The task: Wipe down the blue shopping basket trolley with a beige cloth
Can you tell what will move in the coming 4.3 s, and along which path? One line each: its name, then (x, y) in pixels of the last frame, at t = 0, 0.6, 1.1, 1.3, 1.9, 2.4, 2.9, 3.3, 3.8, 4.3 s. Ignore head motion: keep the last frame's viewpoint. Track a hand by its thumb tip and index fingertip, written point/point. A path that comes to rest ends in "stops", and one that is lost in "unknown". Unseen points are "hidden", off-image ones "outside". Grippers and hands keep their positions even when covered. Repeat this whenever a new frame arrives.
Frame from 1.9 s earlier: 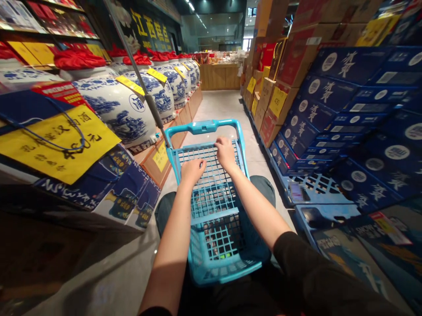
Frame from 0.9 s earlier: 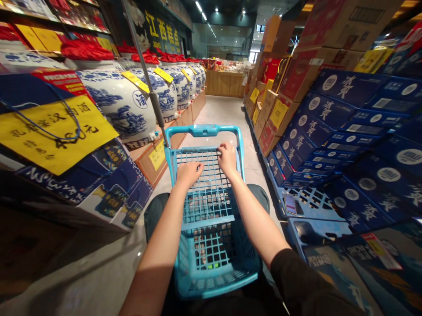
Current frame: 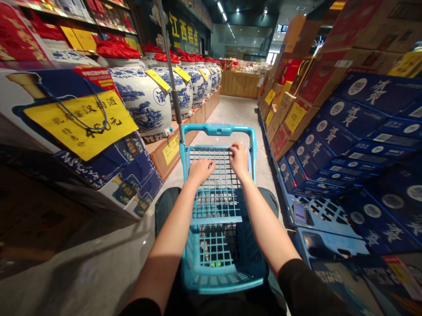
beige cloth: (236, 145) (231, 145) (233, 144) (227, 146) (225, 146) (227, 145) (235, 145) (229, 147) (239, 147) (226, 149)
right hand: (233, 154)/(225, 150) (230, 155)/(222, 150) (230, 154)/(222, 148) (229, 156)/(219, 150) (228, 155)/(219, 150) (229, 155)/(221, 150) (232, 153)/(225, 151) (229, 155)/(222, 151) (233, 155)/(231, 148) (223, 155)/(218, 154)

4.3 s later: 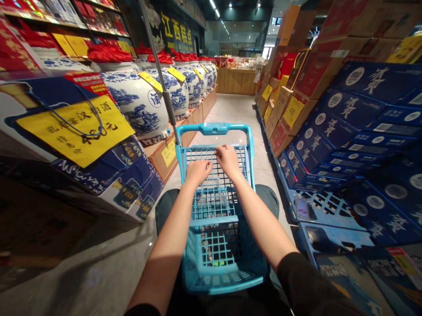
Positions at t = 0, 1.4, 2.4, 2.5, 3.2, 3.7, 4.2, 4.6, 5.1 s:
beige cloth: (224, 148) (236, 149) (232, 149) (238, 147) (241, 147) (242, 147) (239, 146) (236, 146) (236, 146)
right hand: (221, 154)/(216, 154) (233, 151)/(228, 148) (229, 151)/(225, 150) (233, 150)/(230, 147) (235, 149)/(232, 145) (237, 149)/(232, 146) (236, 149)/(230, 147) stops

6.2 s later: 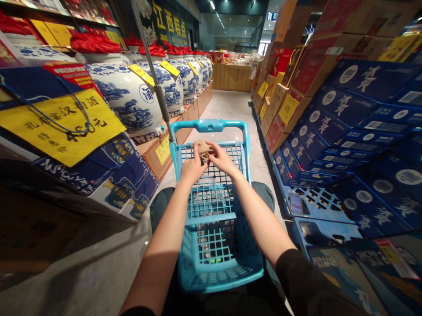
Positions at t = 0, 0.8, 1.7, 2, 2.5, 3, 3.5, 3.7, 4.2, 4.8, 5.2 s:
beige cloth: (203, 150) (207, 153) (211, 152) (201, 147) (214, 150) (203, 146) (195, 144) (187, 144) (187, 145) (194, 148) (190, 145)
left hand: (206, 161)/(195, 144) (205, 161)/(204, 150) (205, 155)/(211, 149) (196, 150)/(204, 141) (214, 156)/(216, 149) (201, 152)/(207, 146) (196, 152)/(205, 145) (190, 151)/(197, 144) (191, 152)/(200, 149) (197, 153)/(205, 151) (197, 154)/(203, 147)
right hand: (209, 156)/(202, 143) (215, 167)/(219, 166) (220, 160)/(220, 168) stops

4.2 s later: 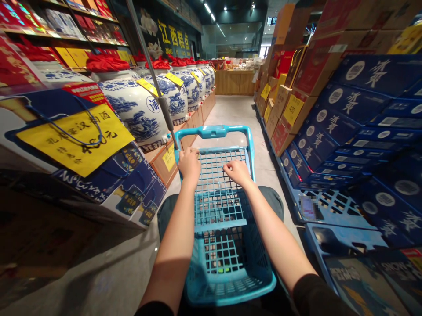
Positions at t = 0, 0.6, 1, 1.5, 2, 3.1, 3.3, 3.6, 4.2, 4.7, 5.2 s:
beige cloth: (191, 151) (198, 154) (194, 152) (195, 150) (198, 152) (195, 153) (198, 154) (205, 155) (200, 152) (207, 150) (205, 149)
left hand: (195, 158)/(204, 154) (201, 159)/(209, 156) (201, 160)/(207, 152) (197, 156)/(195, 145) (198, 156)/(201, 148) (194, 158)/(201, 153) (201, 159)/(208, 155) (203, 160)/(210, 155) (202, 158)/(210, 151) (210, 155)/(217, 149) (208, 155)/(216, 149)

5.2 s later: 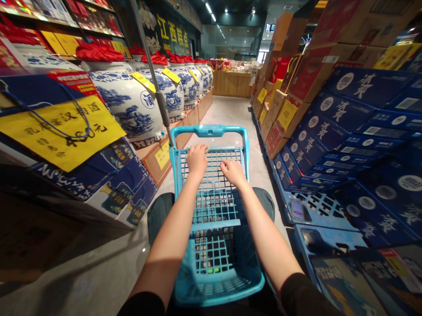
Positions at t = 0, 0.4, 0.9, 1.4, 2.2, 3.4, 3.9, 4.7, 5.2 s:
beige cloth: (200, 149) (193, 152) (192, 152) (196, 150) (206, 156) (217, 148) (220, 146) (214, 151) (192, 150)
left hand: (203, 154)/(212, 150) (194, 157)/(203, 152) (193, 156)/(202, 151) (196, 157)/(204, 149) (203, 161)/(213, 159) (216, 152)/(224, 148) (219, 148)/(222, 146) (213, 153)/(218, 150) (191, 154)/(195, 150)

